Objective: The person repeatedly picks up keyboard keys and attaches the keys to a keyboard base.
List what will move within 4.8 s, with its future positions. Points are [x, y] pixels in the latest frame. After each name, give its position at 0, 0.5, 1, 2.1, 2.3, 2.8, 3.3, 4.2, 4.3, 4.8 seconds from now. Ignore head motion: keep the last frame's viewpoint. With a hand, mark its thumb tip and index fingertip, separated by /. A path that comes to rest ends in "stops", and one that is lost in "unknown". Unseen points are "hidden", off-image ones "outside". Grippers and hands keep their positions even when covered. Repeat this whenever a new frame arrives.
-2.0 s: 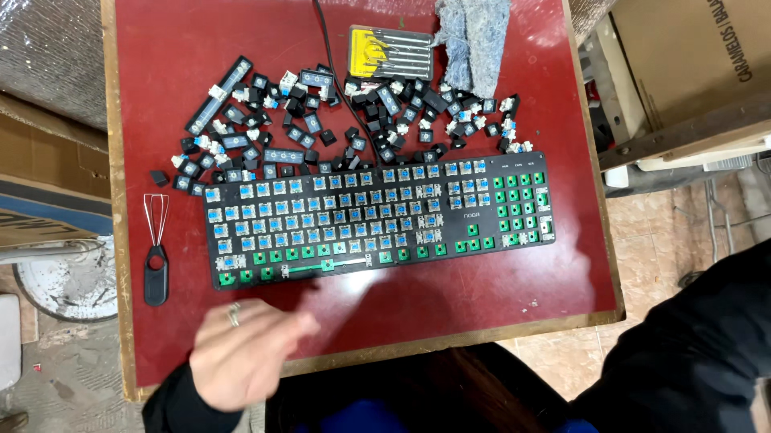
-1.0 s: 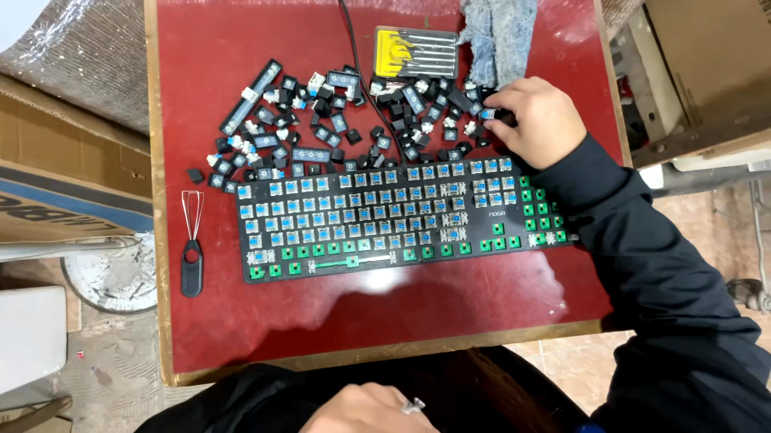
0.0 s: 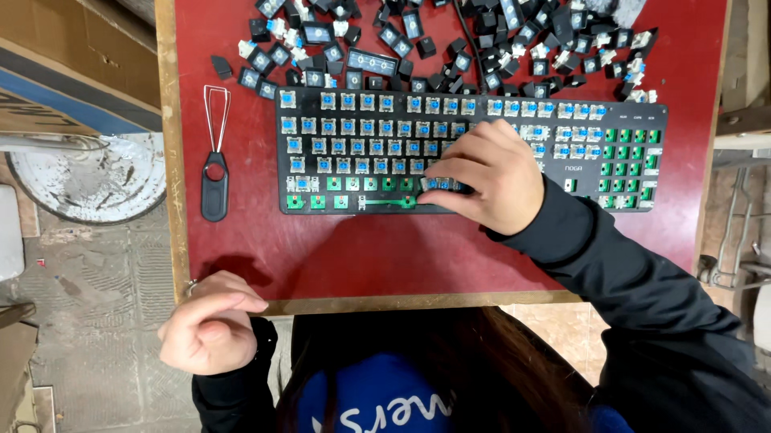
blue and white key switch: hidden hidden hidden hidden hidden hidden hidden [499, 60] [499, 57] [508, 88]
black keycap: hidden hidden hidden hidden hidden hidden hidden [508, 64] [508, 61] [521, 84]
left hand: [209, 332]/[236, 296] [210, 328]/[237, 290] [215, 327]/[238, 288] [218, 328]/[239, 287] [219, 326]/[241, 285] [221, 325]/[241, 286] [225, 321]/[243, 284] [223, 300]/[242, 274] [219, 295]/[238, 272] [480, 162]/[478, 141]
right hand: [419, 198]/[428, 172] [429, 192]/[429, 179] [425, 192]/[430, 180] [425, 192]/[432, 175] [421, 191]/[428, 177] [424, 188]/[426, 169] [422, 183]/[431, 178] [494, 66]/[507, 45] [493, 67]/[503, 43] [511, 103]/[527, 62]

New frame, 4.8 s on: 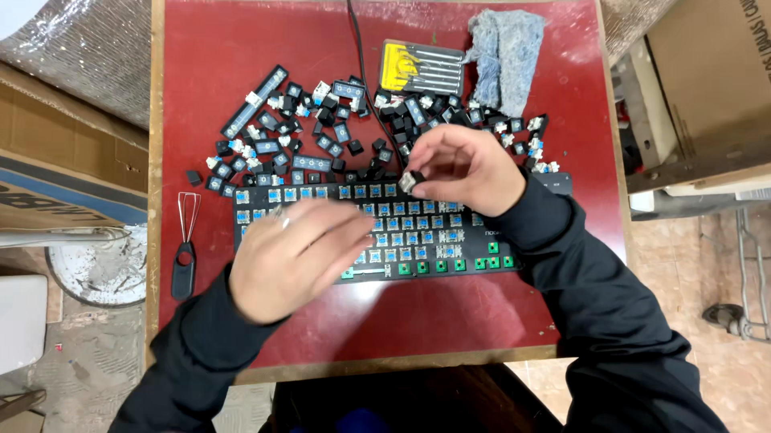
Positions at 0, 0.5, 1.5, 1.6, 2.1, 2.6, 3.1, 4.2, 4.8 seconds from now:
blue and white key switch: [407, 182] [408, 186] [314, 223] [319, 235] [350, 261] stops
black keycap: [417, 178] [412, 188] [404, 225] [384, 269] [402, 254] [401, 257] [399, 260] hidden hidden
left hand: [369, 245]/[362, 230] [401, 197]/[408, 186] [310, 218]/[312, 212] [314, 231]/[317, 224] [344, 262]/[340, 257] [345, 262]/[341, 251] [344, 255]/[340, 252] stops
right hand: [414, 192]/[416, 162] [401, 207]/[403, 184] [410, 228]/[401, 222] [398, 266]/[387, 265] [409, 260]/[404, 261] [410, 265]/[409, 268] [407, 269]/[406, 272] stops

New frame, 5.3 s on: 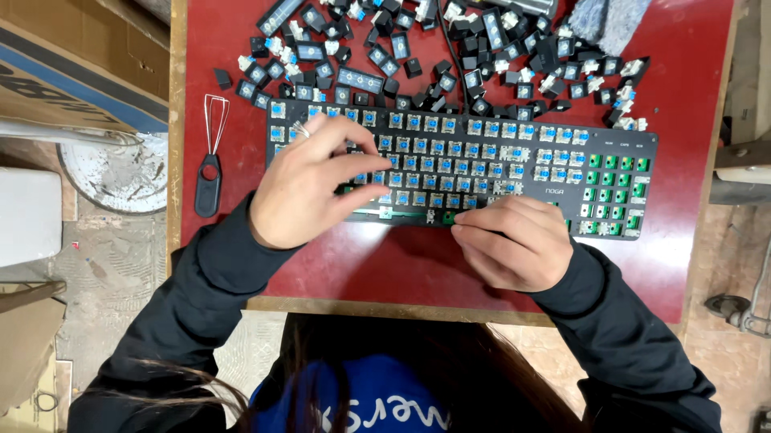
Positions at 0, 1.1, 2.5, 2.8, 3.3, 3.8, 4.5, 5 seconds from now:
blue and white key switch: hidden [420, 12] [441, 207] [417, 175] [350, 145] [367, 194] stops
black keycap: hidden [428, 18] [449, 209] [461, 179] hidden hidden hidden hidden
left hand: [388, 187]/[385, 170] [416, 28]/outside [437, 212]/[440, 202] [405, 180]/[403, 165] [340, 141]/[348, 130] [371, 211]/[349, 186] [373, 193]/[357, 201] [375, 200]/[360, 196]
right hand: [464, 231]/[461, 237] [474, 268]/[464, 256] [439, 221]/[448, 213] [456, 197]/[467, 181] [484, 113]/[494, 77] [516, 175]/[512, 174] [518, 178]/[512, 178] [513, 186]/[507, 187]

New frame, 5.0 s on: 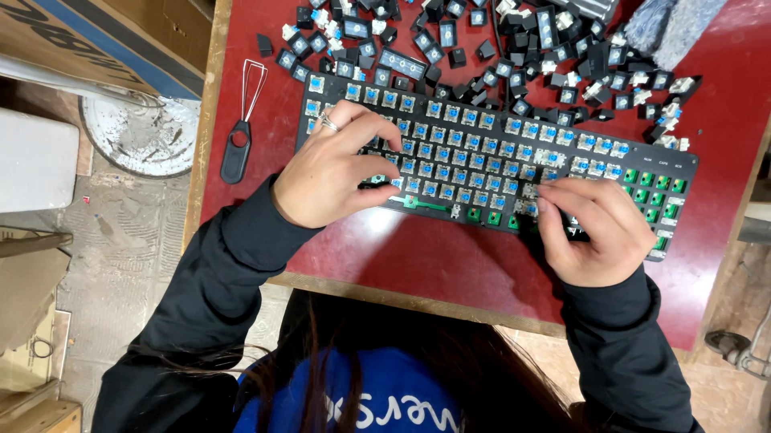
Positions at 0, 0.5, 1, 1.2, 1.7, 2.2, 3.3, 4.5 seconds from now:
blue and white key switch: hidden hidden hidden hidden hidden hidden outside [381, 173]
left hand: [402, 188]/[388, 183] [402, 185]/[394, 179] [404, 180]/[390, 181] [404, 182]/[388, 183] [404, 178]/[398, 150] [425, 90]/[415, 79] [444, 311]/[447, 302] [428, 362]/[437, 351]
right hand: [547, 190]/[541, 191] [542, 193]/[536, 196] [542, 197]/[534, 200] [539, 198]/[532, 203] [529, 208]/[523, 206] [531, 215]/[530, 211] outside [366, 181]/[376, 162]

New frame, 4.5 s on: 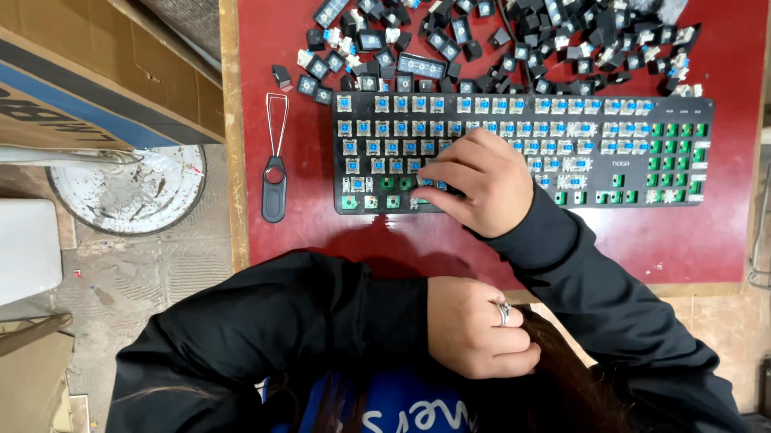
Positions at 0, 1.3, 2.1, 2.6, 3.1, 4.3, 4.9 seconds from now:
blue and white key switch: hidden hidden hidden hidden hidden [613, 87] [651, 96]
black keycap: hidden hidden hidden hidden hidden [626, 90] [639, 107]
left hand: [531, 360]/[532, 346] [528, 336]/[527, 336] [545, 304]/[550, 289] [529, 254]/[540, 239] [521, 250]/[486, 251] [574, 192]/[562, 181] [655, 107]/[664, 95]
right hand: [414, 194]/[420, 174] [415, 178]/[425, 182] [659, 129]/[658, 131] [741, 140]/[741, 139] outside [615, 96]/[635, 73] [617, 125]/[646, 85]

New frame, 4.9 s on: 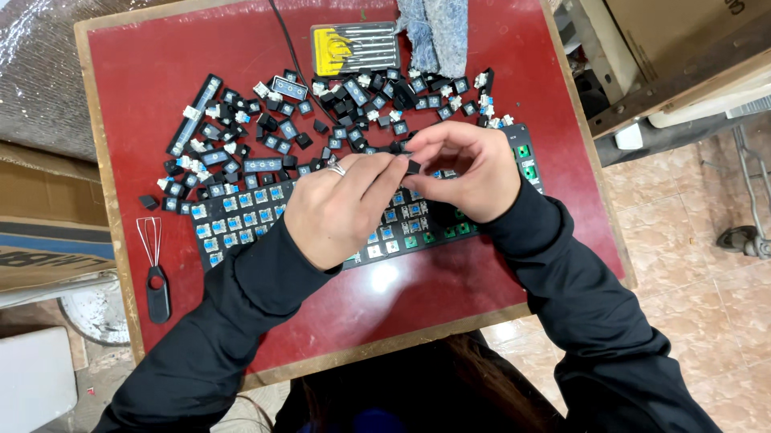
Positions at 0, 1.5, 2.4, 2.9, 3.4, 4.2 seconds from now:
blue and white key switch: [405, 161] [257, 270] [254, 272] [260, 269] [246, 271] [220, 274]
black keycap: [413, 167] [394, 204] [392, 206] [389, 208] [390, 207] hidden
left hand: [395, 174]/[402, 162] [271, 281]/[248, 260] [263, 273]/[255, 263] [267, 268]/[260, 263] [260, 277]/[251, 272] outside/[53, 416]
right hand: [402, 185]/[410, 150] [399, 204]/[397, 205] [402, 203]/[399, 207] [398, 209]/[397, 213] [401, 213]/[400, 217] [240, 185]/[230, 188]

